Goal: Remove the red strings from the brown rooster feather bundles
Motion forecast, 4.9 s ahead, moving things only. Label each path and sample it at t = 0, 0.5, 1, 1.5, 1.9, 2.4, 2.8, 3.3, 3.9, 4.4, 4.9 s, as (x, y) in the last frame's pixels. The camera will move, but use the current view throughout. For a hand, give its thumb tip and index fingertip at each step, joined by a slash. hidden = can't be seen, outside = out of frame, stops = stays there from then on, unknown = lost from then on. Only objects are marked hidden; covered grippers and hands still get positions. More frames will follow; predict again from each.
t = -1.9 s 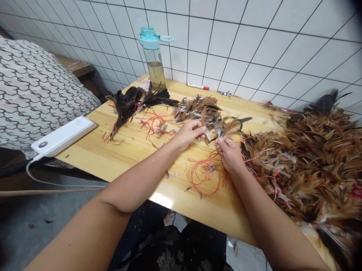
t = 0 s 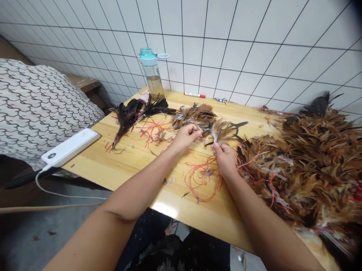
small bunch of brown feathers: (221, 131) (215, 134) (223, 132) (231, 130) (228, 130) (228, 131) (228, 130) (225, 131) (215, 133) (213, 139) (227, 131)
left hand: (203, 132)/(199, 134) (210, 144)/(207, 144) (201, 131)/(203, 132) (203, 132)/(204, 132) (193, 136)/(194, 136) (205, 138)/(203, 139) (204, 137)/(204, 139) (206, 143)/(207, 146) (205, 143)/(205, 145) (205, 143)/(205, 145) (199, 135)/(201, 134)

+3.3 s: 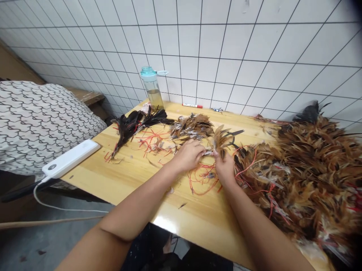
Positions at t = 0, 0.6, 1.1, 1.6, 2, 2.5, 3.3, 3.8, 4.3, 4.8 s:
small bunch of brown feathers: (221, 140) (211, 142) (209, 148) (222, 140) (226, 139) (227, 140) (224, 140) (216, 142) (216, 140) (210, 143)
left hand: (203, 152)/(204, 155) (202, 152)/(202, 154) (201, 152)/(202, 154) (195, 144)/(198, 143) (207, 153)/(205, 150) (201, 149)/(203, 146) (201, 148)/(202, 149) (201, 147)/(202, 148) (197, 142)/(200, 140) (208, 154)/(207, 159)
right hand: (215, 152)/(212, 155) (215, 155)/(212, 160) (211, 157)/(208, 162) (216, 150)/(213, 154) (218, 147)/(216, 154) (219, 147)/(217, 154) (218, 151)/(218, 156) (213, 155)/(211, 159) (212, 153)/(212, 157) (207, 156)/(207, 161)

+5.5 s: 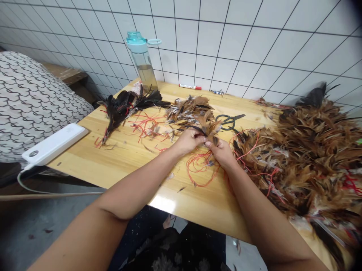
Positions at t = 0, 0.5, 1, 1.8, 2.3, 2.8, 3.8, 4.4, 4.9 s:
small bunch of brown feathers: (210, 128) (217, 125) (220, 124) (211, 129) (226, 124) (224, 124) (214, 129) (218, 125) (218, 126)
left hand: (208, 139)/(207, 139) (197, 128)/(200, 127) (202, 137)/(201, 139) (206, 138)/(204, 139) (206, 134)/(205, 133) (201, 137)/(203, 138) (205, 136)/(204, 136) (196, 129)/(199, 127) (199, 137)/(203, 138)
right hand: (205, 142)/(205, 145) (210, 137)/(210, 143) (215, 137)/(212, 141) (208, 142)/(207, 146) (217, 133)/(216, 138) (217, 136)/(215, 138) (206, 141)/(209, 145) (210, 137)/(213, 143) (211, 138)/(210, 139)

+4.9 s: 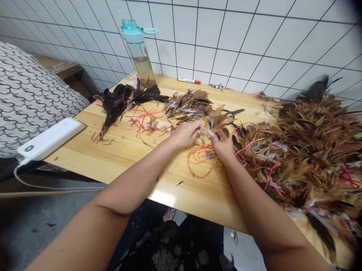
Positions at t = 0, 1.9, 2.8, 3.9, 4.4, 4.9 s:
small bunch of brown feathers: (218, 120) (215, 121) (210, 124) (215, 120) (212, 120) (208, 122)
left hand: (198, 131)/(202, 133) (203, 130)/(202, 132) (206, 134)/(201, 137) (191, 144)/(193, 143) (194, 134)/(195, 134) (200, 133)/(199, 135)
right hand: (210, 133)/(209, 133) (209, 134)/(207, 138) (205, 138)/(202, 140) (211, 132)/(209, 139) (209, 134)/(205, 140) (206, 135)/(205, 141)

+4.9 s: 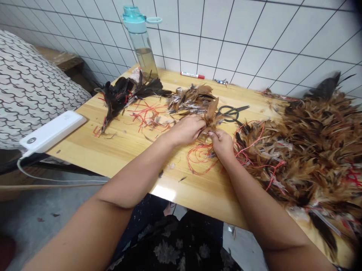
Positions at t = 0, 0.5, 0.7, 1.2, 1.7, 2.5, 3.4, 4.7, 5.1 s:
small bunch of brown feathers: (212, 118) (212, 117) (216, 116) (224, 115) (217, 116) (222, 115) (222, 115) (221, 115) (215, 115)
left hand: (203, 129)/(202, 132) (207, 130)/(205, 131) (204, 122)/(206, 121) (204, 130)/(205, 132) (209, 126)/(207, 125) (191, 125)/(198, 129) (196, 122)/(197, 124) (211, 125)/(206, 122) (209, 127)/(207, 125)
right hand: (210, 132)/(208, 138) (209, 133)/(206, 138) (211, 129)/(209, 135) (217, 126)/(214, 133) (213, 130)/(211, 135) (215, 127)/(211, 132) (215, 127)/(212, 132) (214, 128)/(211, 133) (210, 131)/(212, 138)

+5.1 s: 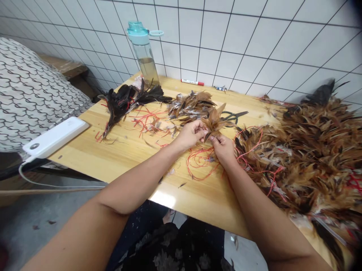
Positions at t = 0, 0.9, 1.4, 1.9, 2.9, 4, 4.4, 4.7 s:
small bunch of brown feathers: (214, 121) (222, 121) (219, 122) (213, 123) (214, 124) (211, 123) stops
left hand: (209, 132)/(206, 131) (195, 127)/(196, 129) (205, 137)/(206, 139) (205, 134)/(207, 137) (213, 136)/(210, 142) (210, 135)/(210, 133) (215, 138)/(209, 138) (214, 140)/(210, 141)

